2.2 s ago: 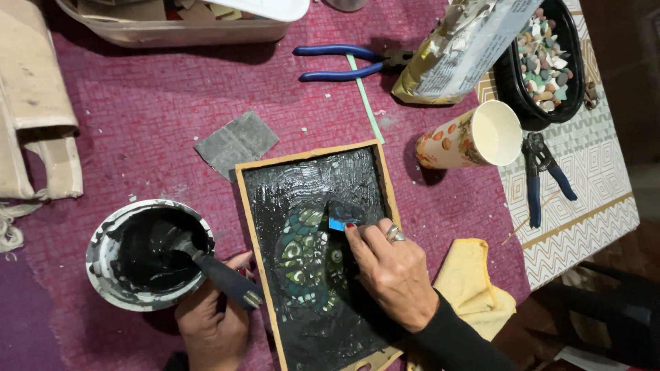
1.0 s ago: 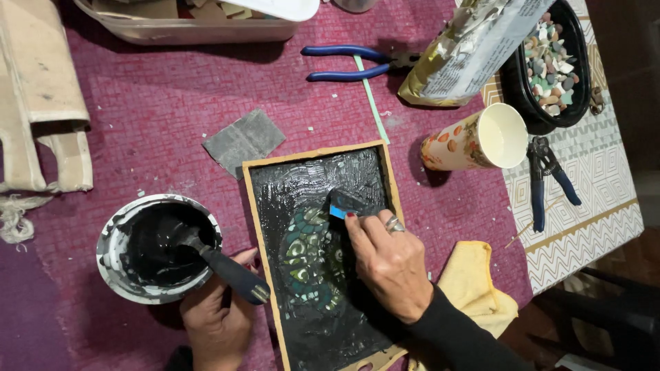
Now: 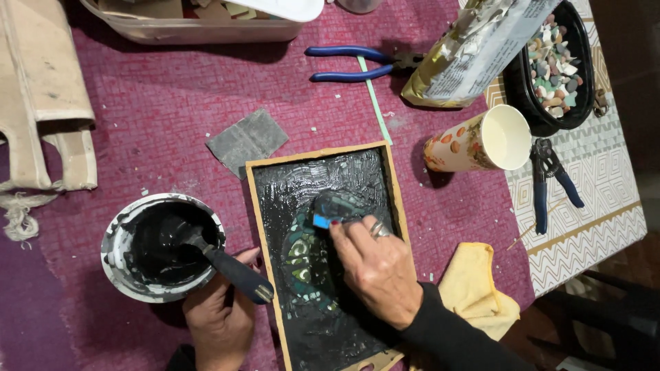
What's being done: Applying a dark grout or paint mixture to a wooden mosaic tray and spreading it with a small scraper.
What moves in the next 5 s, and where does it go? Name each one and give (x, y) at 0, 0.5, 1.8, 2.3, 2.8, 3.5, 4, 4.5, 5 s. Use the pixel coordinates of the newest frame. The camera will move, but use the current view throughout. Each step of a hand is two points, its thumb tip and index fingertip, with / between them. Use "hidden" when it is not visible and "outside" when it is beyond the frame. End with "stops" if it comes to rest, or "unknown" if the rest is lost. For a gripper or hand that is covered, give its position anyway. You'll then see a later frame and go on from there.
small blue scraper card: (330, 216) (343, 205) (333, 209) (306, 231) (321, 210) (322, 212) (302, 226) (321, 205) (303, 230)
right hand: (341, 239)/(333, 221) (355, 230)/(348, 208) (345, 236)/(336, 210) (320, 259)/(308, 234) (339, 243)/(324, 212) (344, 229)/(331, 209) (318, 247)/(306, 229) (343, 227)/(328, 206) (318, 252)/(307, 232)

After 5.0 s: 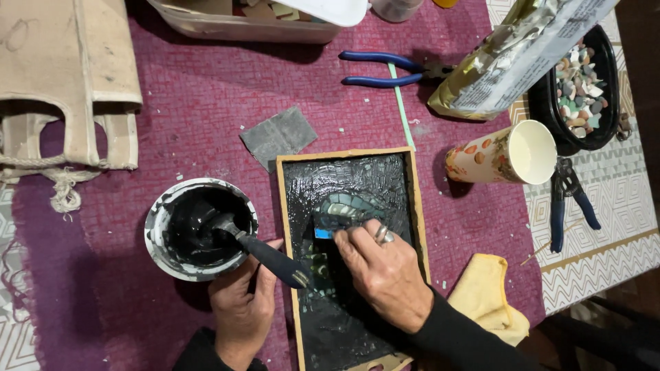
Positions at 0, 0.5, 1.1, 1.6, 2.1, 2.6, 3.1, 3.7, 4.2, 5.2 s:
small blue scraper card: (331, 227) (375, 210) (388, 209) (407, 224) (384, 223) (395, 240) (387, 250) (354, 273) (358, 308) (348, 347)
left hand: (273, 260)/(279, 245) (273, 260)/(277, 243) (277, 272)/(278, 258) (270, 273)/(273, 260) (272, 266)/(274, 257) (266, 262)/(270, 240) (272, 264)/(277, 237) (273, 262)/(278, 235) (271, 261)/(275, 234) (273, 266)/(275, 242)
right hand: (343, 250)/(335, 229) (401, 227)/(388, 213) (412, 224)/(410, 208) (436, 245)/(437, 230) (411, 231)/(401, 222) (417, 249)/(402, 234) (415, 272)/(399, 254) (379, 288)/(369, 274) (387, 325)/(374, 307) (374, 364)/(360, 350)

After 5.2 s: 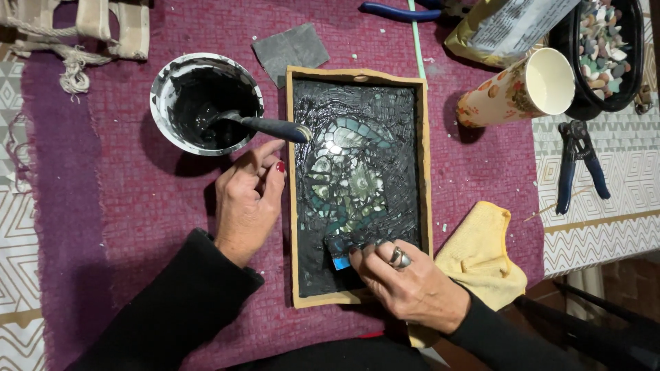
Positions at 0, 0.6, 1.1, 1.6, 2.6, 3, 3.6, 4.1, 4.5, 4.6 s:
small blue scraper card: (341, 253) (331, 246) (339, 249) (328, 260) (326, 264) (338, 261) (335, 260) (328, 258) (334, 266) (335, 267)
right hand: (365, 271)/(352, 254) (353, 262)/(340, 245) (365, 260)/(346, 242) (357, 277)/(337, 258) (357, 277)/(337, 262) (362, 271)/(344, 256) (361, 277)/(342, 257) (356, 272)/(335, 253) (360, 280)/(339, 261) (359, 279)/(341, 260)

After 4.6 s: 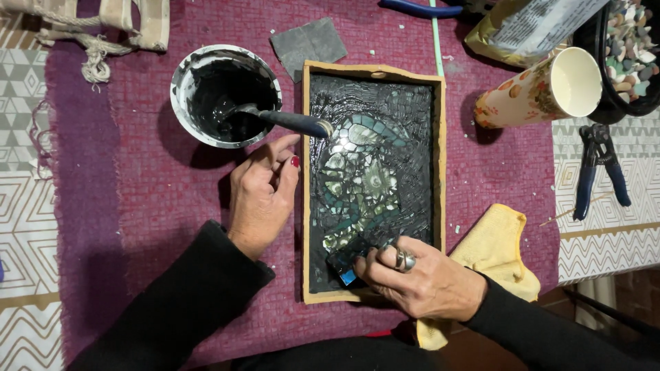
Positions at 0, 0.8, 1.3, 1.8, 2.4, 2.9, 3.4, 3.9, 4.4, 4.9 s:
small blue scraper card: (348, 265) (335, 257) (342, 271) (355, 270) (349, 262) (344, 257) (347, 272) (353, 269) (357, 274) (360, 261)
right hand: (371, 278)/(354, 257) (359, 271)/(343, 255) (366, 290)/(357, 278) (384, 285)/(372, 270) (375, 279)/(360, 264) (371, 268)/(352, 249) (371, 293)/(358, 278) (383, 283)/(362, 265) (386, 294)/(367, 276) (388, 275)/(368, 254)

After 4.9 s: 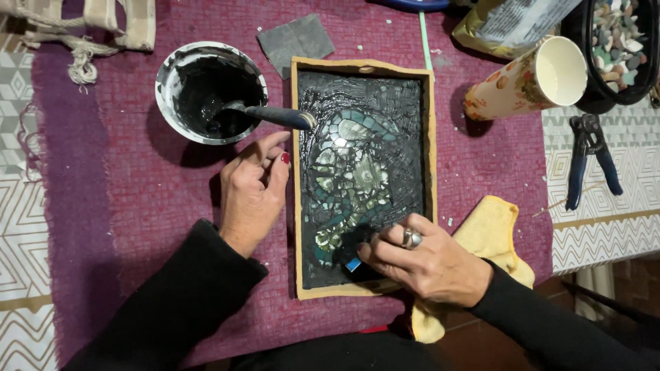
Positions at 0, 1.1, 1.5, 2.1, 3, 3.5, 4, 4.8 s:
small blue scraper card: (352, 255) (346, 241) (328, 229) (324, 251) (321, 243) (326, 231) (320, 251) (333, 219)
right hand: (380, 267)/(359, 247) (378, 258)/(356, 233) (349, 250)/(336, 224) (345, 277)/(330, 255) (341, 269)/(323, 244) (349, 254)/(331, 226) (346, 277)/(326, 254) (355, 239)/(339, 212)

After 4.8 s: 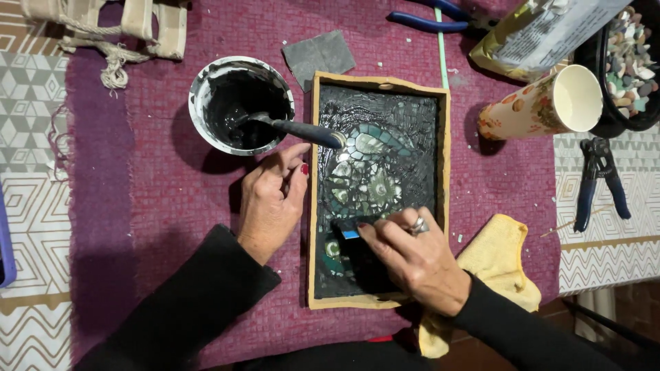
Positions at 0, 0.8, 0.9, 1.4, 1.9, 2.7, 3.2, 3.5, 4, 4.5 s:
small blue scraper card: (351, 228) (338, 239) (335, 247) (341, 275) (421, 247) (280, 211) (215, 120) (191, 149) (210, 143) (258, 135)
dark-handled mixing utensil: (293, 128) (293, 128) (293, 128) (293, 128) (293, 128) (293, 128) (294, 143) (326, 158) (379, 146) (370, 134)
left hand: (301, 172)/(305, 146) (300, 173)/(304, 147) (300, 173)/(305, 147) (301, 173)/(303, 147) (300, 185)/(304, 159) (246, 267)/(268, 258) (139, 122)/(181, 130) (157, 178)/(165, 158) (178, 183)/(183, 139) (222, 177)/(228, 147)
right hand: (371, 249)/(357, 222) (357, 254)/(344, 233) (353, 271)/(338, 246) (365, 302)/(348, 280) (452, 260)/(441, 258) (355, 273)/(317, 293) (283, 162)/(288, 138) (321, 171)/(323, 147) (407, 173)/(405, 146) (392, 141)/(396, 124)

